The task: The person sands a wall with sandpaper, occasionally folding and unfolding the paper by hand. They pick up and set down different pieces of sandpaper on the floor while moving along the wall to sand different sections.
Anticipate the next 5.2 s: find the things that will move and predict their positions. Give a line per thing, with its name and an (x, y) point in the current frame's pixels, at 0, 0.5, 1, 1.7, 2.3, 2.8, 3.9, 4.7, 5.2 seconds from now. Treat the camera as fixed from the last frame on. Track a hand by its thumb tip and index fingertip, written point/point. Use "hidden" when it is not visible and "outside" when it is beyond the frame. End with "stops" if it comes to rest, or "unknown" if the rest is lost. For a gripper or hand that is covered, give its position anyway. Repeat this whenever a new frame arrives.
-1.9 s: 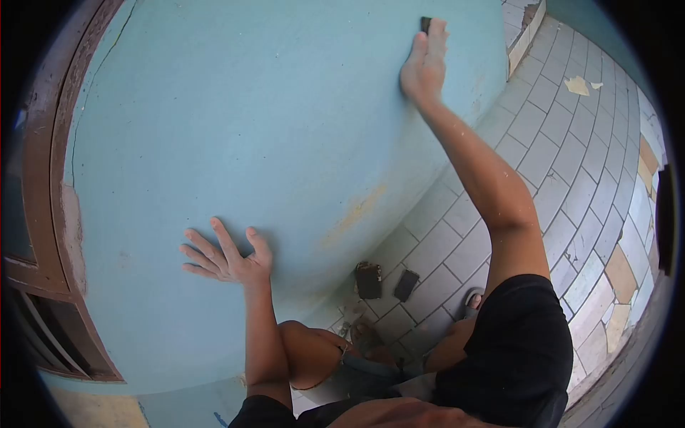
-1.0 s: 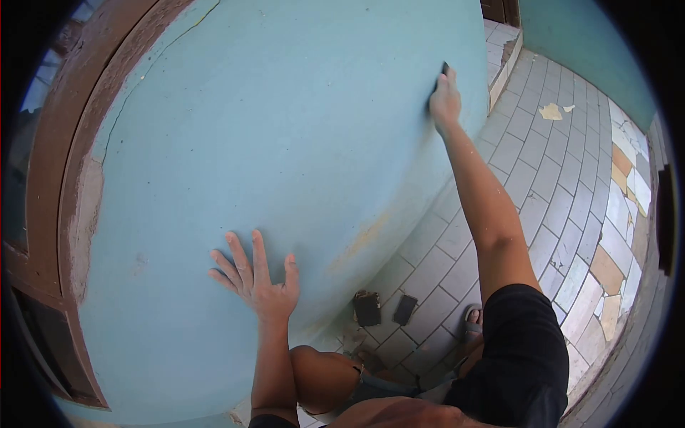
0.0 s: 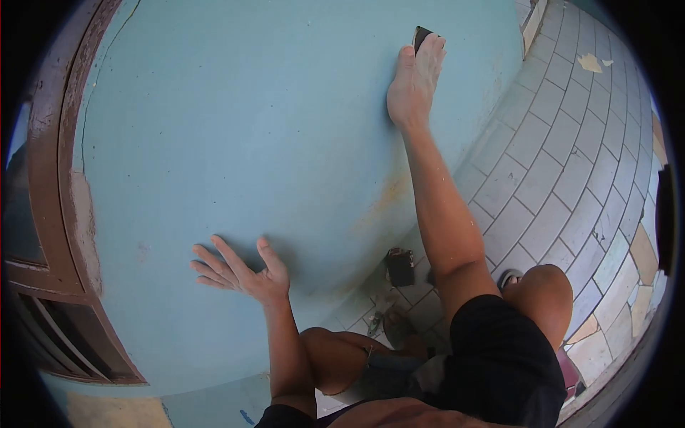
folded dark sandpaper: (424, 45) (401, 68) (423, 73) (310, 193) (387, 121) (375, 142) (417, 83) (325, 213) (331, 225)
left hand: (260, 241)/(212, 236) (249, 243)/(210, 233) (227, 252)/(185, 251) (260, 223)/(212, 221) unknown
right hand: (395, 48)/(434, 38) (362, 98)/(402, 72) (402, 79)/(428, 65) (284, 240)/(301, 184) (351, 138)/(395, 102) (340, 160)/(382, 123) (352, 130)/(401, 97) (303, 247)/(322, 200) (314, 245)/(329, 205)

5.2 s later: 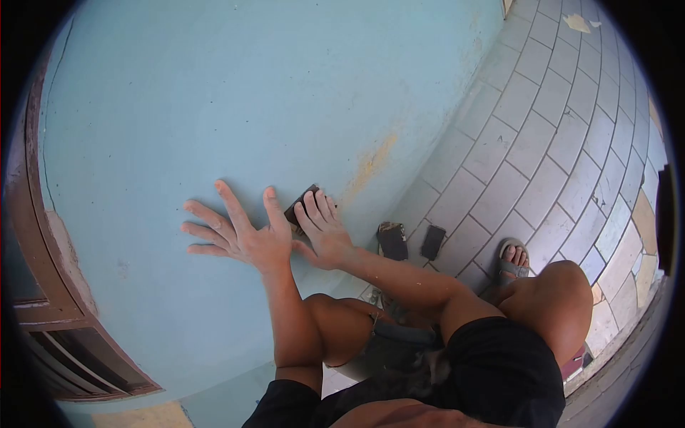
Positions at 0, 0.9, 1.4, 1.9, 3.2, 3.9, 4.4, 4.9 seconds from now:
folded dark sandpaper: (308, 210) (336, 193) (340, 200) (343, 197) (425, 128) (359, 184) (391, 136) (398, 126)
left hand: (267, 190)/(215, 181) (235, 212)/(181, 223) (248, 206)/(194, 215) (254, 203)/(206, 204) (259, 206)/(222, 200) unknown
right hand: (294, 232)/(303, 189) (304, 220)/(343, 180) (315, 203)/(358, 172) (321, 201)/(361, 173) (423, 122)/(438, 119) (345, 192)/(366, 173) (373, 142)/(400, 128) (380, 128)/(411, 120)

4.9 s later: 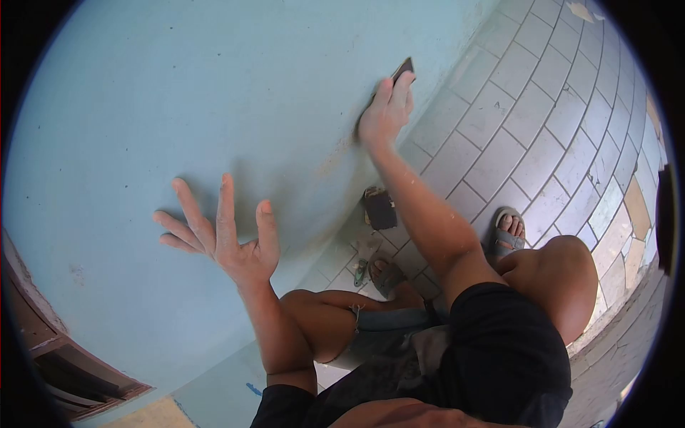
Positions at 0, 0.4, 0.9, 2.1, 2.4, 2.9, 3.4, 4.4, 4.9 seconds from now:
folded dark sandpaper: (397, 79) (406, 71) (396, 83) (255, 195) (264, 202) (265, 200) (270, 218) hidden hidden
left hand: (261, 201)/(231, 177) (273, 197)/(243, 168) (234, 205)/(196, 190) (225, 205)/(240, 182) (222, 205)/(254, 187) (235, 202)/(255, 178) (248, 198)/(246, 189) (187, 273)/(161, 237) unknown
right hand: (378, 80)/(410, 75) (380, 78)/(413, 77) (345, 119)/(388, 103) (252, 201)/(232, 160) (257, 196)/(251, 175) (254, 178)/(271, 172) (274, 243)/(284, 203) (430, 41)/(424, 45) unknown

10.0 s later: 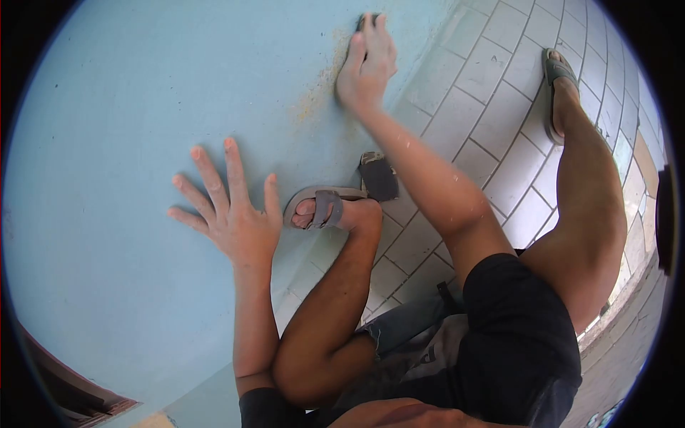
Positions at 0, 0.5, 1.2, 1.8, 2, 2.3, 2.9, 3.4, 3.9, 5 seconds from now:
folded dark sandpaper: (368, 32) (382, 14) (353, 47) (337, 66) (358, 45) (330, 84) (364, 26) (342, 75) (400, 17) (327, 72)
right hand: (355, 42)/(366, 22) (364, 27)/(375, 13) (339, 59)/(349, 34) (323, 83)/(331, 56) (343, 61)/(351, 37) (327, 92)/(333, 62) (341, 44)/(358, 21) (341, 77)/(350, 51) (426, 6)/outside (326, 73)/(337, 44)

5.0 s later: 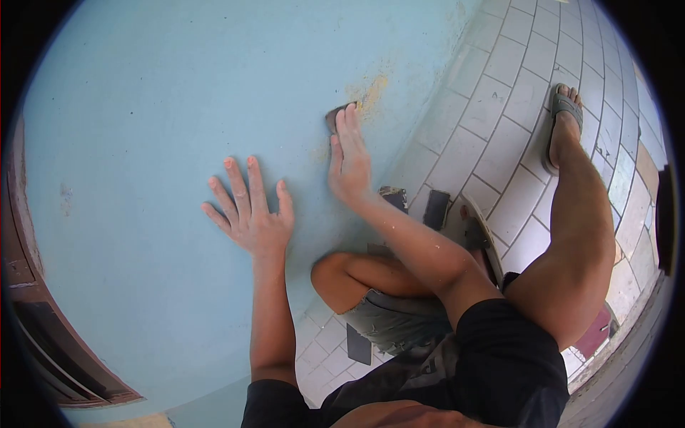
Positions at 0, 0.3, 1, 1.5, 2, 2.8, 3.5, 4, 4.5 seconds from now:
folded dark sandpaper: (341, 122) (336, 128) (355, 101) (322, 140) (337, 133) (330, 153) (342, 130) (366, 93) (375, 106)
left hand: (271, 184)/(247, 160) (252, 194)/(224, 177) (253, 196)/(229, 176) (219, 232)/(195, 214) (224, 220)/(194, 202) (235, 210)/(202, 192) (250, 184)/(225, 164) stops
right hand: (340, 123)/(349, 97) (337, 130)/(346, 101) (340, 113)/(358, 89) (310, 152)/(325, 116) (308, 143)/(348, 110) (303, 175)/(340, 132) (308, 156)/(350, 117) (345, 97)/(371, 71) (350, 104)/(392, 90)

